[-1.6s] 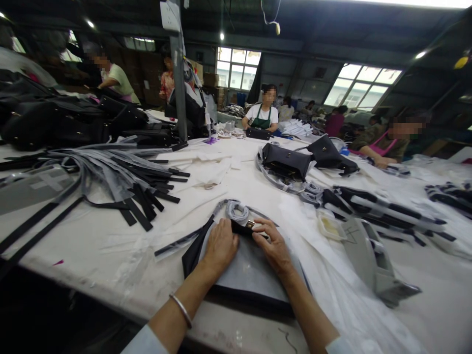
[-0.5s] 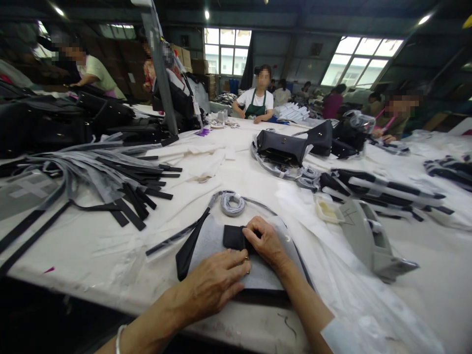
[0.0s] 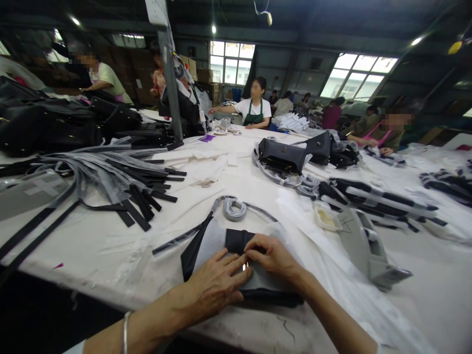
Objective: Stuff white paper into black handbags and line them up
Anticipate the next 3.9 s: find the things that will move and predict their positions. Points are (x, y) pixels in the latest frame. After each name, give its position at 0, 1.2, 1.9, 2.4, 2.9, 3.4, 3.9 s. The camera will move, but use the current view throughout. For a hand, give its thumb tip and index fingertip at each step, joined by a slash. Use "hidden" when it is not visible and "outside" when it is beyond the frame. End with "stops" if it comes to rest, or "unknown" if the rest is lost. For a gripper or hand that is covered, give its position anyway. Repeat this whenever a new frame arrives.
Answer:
black handbag with grey-covered flap and gold clasp: (237, 260) (238, 264) (240, 260) (239, 243) (239, 245) stops
left hand: (241, 299)/(253, 273) (241, 298)/(246, 277) (236, 287)/(248, 277) (237, 260)/(238, 268) (232, 230)/(229, 228) (225, 219)/(224, 219) (228, 222)/(226, 215)
right hand: (248, 251)/(245, 256) (245, 269)/(239, 272) (257, 320)/(247, 264) (249, 283)/(244, 248) (247, 272)/(241, 249) (257, 223)/(258, 220) (251, 229)/(257, 228)

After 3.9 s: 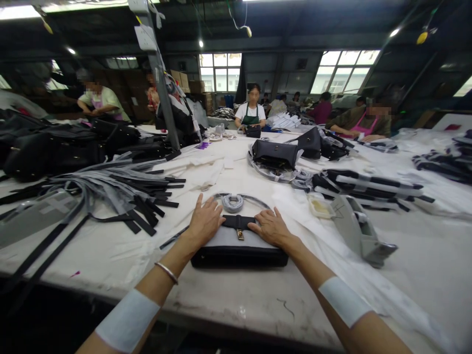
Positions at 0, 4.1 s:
left hand: (227, 218)/(225, 213) (254, 259)/(258, 247)
right hand: (249, 223)/(255, 222) (241, 258)/(241, 267)

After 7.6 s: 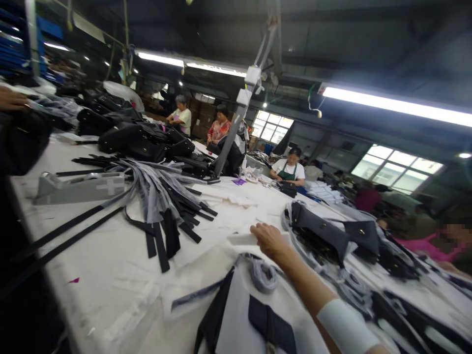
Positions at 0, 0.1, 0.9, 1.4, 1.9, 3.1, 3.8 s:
black handbag with grey-covered flap and gold clasp: hidden (257, 343) outside outside outside (270, 349) (273, 341)
folded white paper strip: (245, 239) (281, 245) outside outside outside (278, 352) (283, 327)
right hand: (261, 238)/(252, 234) (278, 246)/(272, 244) outside outside outside outside outside

